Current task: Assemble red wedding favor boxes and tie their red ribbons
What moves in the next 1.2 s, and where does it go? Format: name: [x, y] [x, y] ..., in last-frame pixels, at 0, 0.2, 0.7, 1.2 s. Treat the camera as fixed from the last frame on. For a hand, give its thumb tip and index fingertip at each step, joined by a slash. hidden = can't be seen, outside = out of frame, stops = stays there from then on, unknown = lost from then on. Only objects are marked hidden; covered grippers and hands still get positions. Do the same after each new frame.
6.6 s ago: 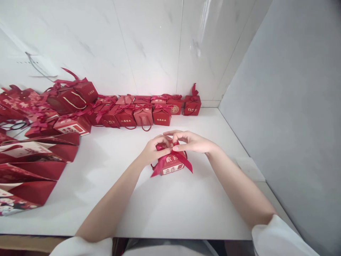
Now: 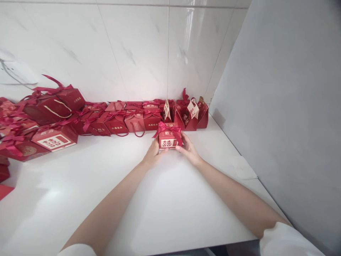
left hand: [167, 147]/[163, 133] [160, 144]/[161, 133] [162, 145]/[159, 131] [157, 141]/[160, 135]

